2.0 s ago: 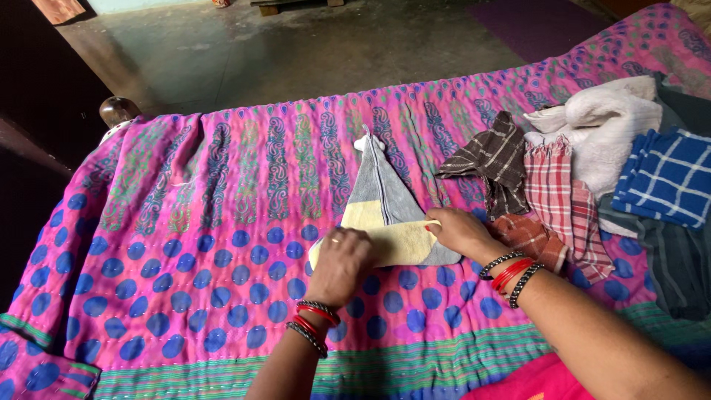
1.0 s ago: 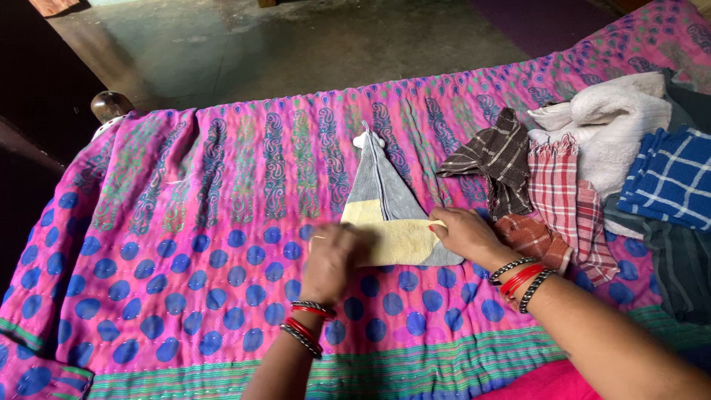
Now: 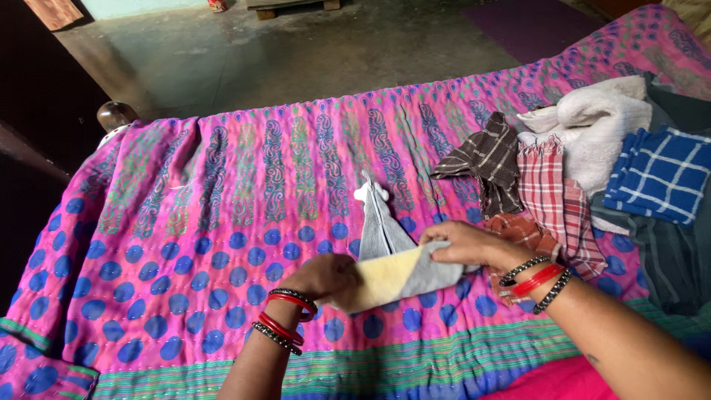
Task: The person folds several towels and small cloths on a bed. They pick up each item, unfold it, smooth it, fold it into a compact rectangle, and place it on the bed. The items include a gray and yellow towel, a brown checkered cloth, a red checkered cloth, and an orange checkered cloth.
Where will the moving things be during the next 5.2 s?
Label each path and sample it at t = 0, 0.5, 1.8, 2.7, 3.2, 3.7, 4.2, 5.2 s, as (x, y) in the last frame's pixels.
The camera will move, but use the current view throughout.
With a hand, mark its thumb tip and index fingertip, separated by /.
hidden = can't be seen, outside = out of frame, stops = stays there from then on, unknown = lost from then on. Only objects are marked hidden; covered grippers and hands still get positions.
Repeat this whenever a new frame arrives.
gray and yellow towel: (391, 264) (395, 261) (400, 258) (397, 259) (373, 229) (375, 227) (324, 212) (203, 295)
left hand: (353, 278)/(354, 269) (374, 275)/(382, 252) (388, 274)/(390, 247) (375, 272)/(385, 247) (329, 239)/(322, 225) (370, 242)/(365, 249) (322, 226)/(309, 221) (184, 233)/(161, 220)
right hand: (435, 259)/(423, 251) (422, 246)/(425, 230) (419, 241)/(412, 231) (400, 243)/(398, 227) (396, 258)/(377, 236) (402, 263)/(383, 245) (401, 247)/(382, 228) (455, 217)/(446, 199)

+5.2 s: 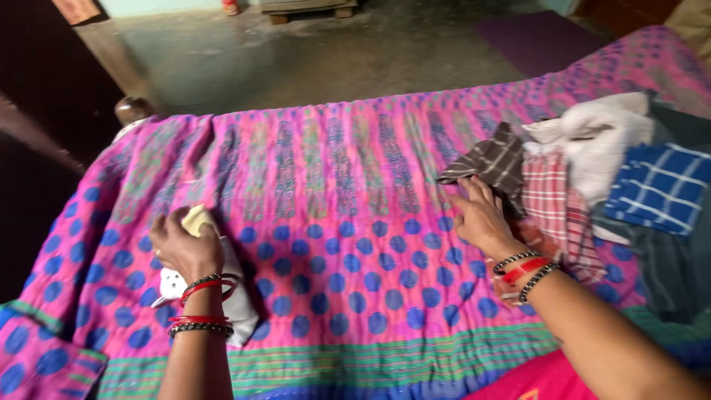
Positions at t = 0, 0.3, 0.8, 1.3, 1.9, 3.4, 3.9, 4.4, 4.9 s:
gray and yellow towel: (222, 280) (213, 269) stops
brown checkered cloth: (492, 163) (487, 160) (472, 155) (394, 221) (419, 206) (386, 266) (385, 260) (386, 262) (381, 263)
left hand: (203, 224)/(183, 211) (289, 224)/(279, 204) (379, 227)/(379, 214) (396, 243)/(391, 220) (313, 215)/(316, 201) (280, 272)/(276, 275) (277, 249)/(272, 242) (292, 250)/(286, 249) (284, 248)/(277, 250)
right hand: (460, 218)/(452, 201) (493, 204)/(483, 190) (484, 180)/(471, 168) (419, 230)/(414, 203) (515, 144)/(514, 139) (491, 248)/(486, 246) (473, 237)/(476, 230) (470, 247)/(474, 238) (467, 251)/(474, 243)

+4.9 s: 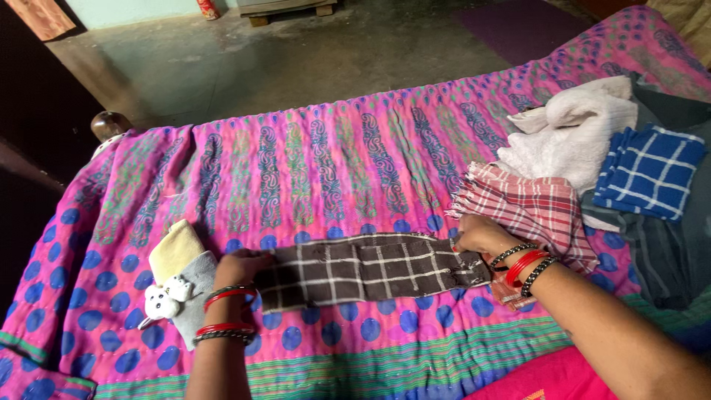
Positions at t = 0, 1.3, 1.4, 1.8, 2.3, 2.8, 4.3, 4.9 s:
brown checkered cloth: (369, 270) (386, 249) (382, 250) (384, 248) (379, 251) (379, 201) (369, 246) (366, 259)
left hand: (269, 259)/(263, 262) (384, 251)/(353, 229) (360, 253)/(326, 237) (314, 261)/(268, 251) (286, 259)/(270, 256) (264, 236)/(227, 215) (311, 229)/(282, 209) (346, 232)/(321, 199)
right hand: (457, 250)/(463, 240) (474, 209)/(474, 196) (475, 208)/(475, 198) (472, 206)/(475, 191) (461, 223)/(459, 227) (508, 151)/(515, 140) (414, 190)/(420, 185) (373, 240)/(372, 222)

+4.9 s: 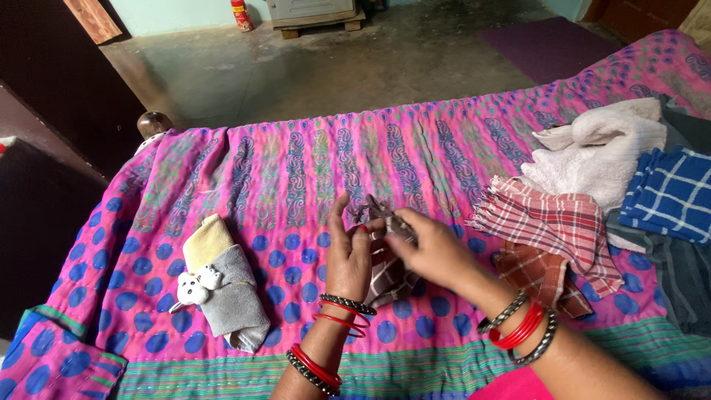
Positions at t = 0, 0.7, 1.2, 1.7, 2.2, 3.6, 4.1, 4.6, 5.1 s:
brown checkered cloth: (384, 256) (408, 274) (393, 242) (397, 252) (400, 248) (398, 240) (402, 242) (402, 271) (366, 253)
left hand: (367, 228)/(346, 196) (397, 265)/(400, 245) (379, 233)/(375, 214) (348, 223)/(364, 209) (377, 236)/(375, 223) (360, 227)/(368, 230) (370, 228)/(372, 221) (404, 264)/(410, 257) (346, 245)/(338, 236)
right hand: (392, 238)/(393, 221) (431, 209)/(425, 188) (411, 231)/(404, 224) (427, 228)/(428, 229) (432, 215)/(425, 205) (419, 231)/(421, 228) (426, 204)/(420, 207) (375, 294)/(374, 287) (396, 202)/(400, 209)

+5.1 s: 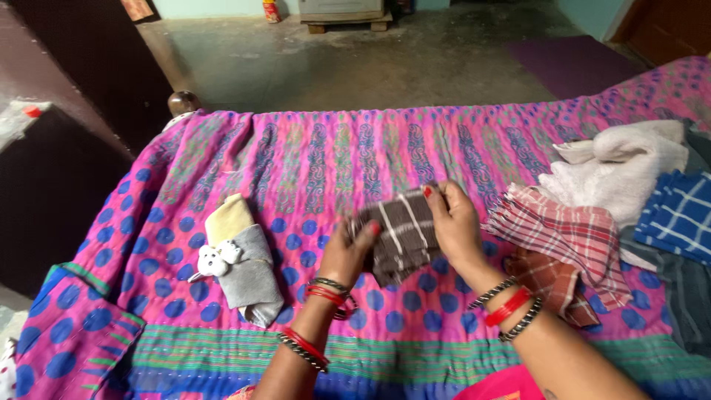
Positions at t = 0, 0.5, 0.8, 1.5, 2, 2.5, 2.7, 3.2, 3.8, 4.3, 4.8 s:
brown checkered cloth: (398, 233) (239, 187) (231, 220) (238, 218) (241, 213) (240, 222) stops
red checkered cloth: (559, 233) (559, 233) (559, 233) (559, 233) (559, 233) (559, 233) (559, 213) (564, 217) (561, 215) (563, 196) (475, 233)
left hand: (374, 228)/(366, 219) (234, 209)/(221, 201) (233, 236)/(206, 250) (287, 245)/(252, 214) (290, 241)/(253, 206) (367, 209)/(349, 173) (403, 234)/(390, 204) (404, 239)/(394, 215) (402, 238)/(393, 214) (408, 235)/(400, 214) (417, 224)/(413, 210)
right hand: (426, 191)/(429, 198) (429, 204)/(430, 200) (421, 211)/(423, 202) (422, 232)/(421, 213) (445, 246)/(448, 226) (530, 216)/(532, 209) (573, 221)/(572, 217) (589, 218)/(585, 212) (586, 225)/(590, 211) (550, 184)/(554, 179) (480, 212)/(481, 206)

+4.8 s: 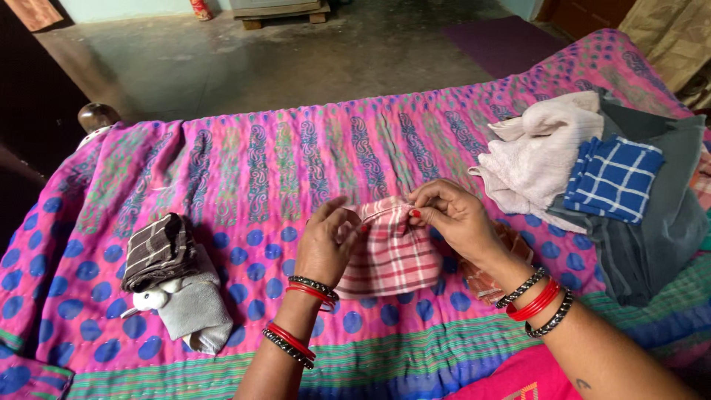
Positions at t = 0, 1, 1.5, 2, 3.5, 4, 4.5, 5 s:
red checkered cloth: (387, 251) (363, 241) (377, 211) (369, 205) (351, 202) (346, 207) (366, 188) (363, 192)
left hand: (358, 229)/(352, 215) (212, 189)/(204, 199) (129, 202)/(130, 215) (23, 227)/(45, 234) (191, 228)/(180, 234) (244, 198)/(232, 193) (371, 228)/(367, 205) (383, 231)/(388, 224)
right hand: (417, 209)/(418, 203) (440, 241)/(443, 226) (524, 174)/(529, 157) (650, 128)/(617, 125) (497, 241)/(487, 231) (455, 245)/(450, 235) (402, 249)/(397, 236) (400, 223)/(390, 213)

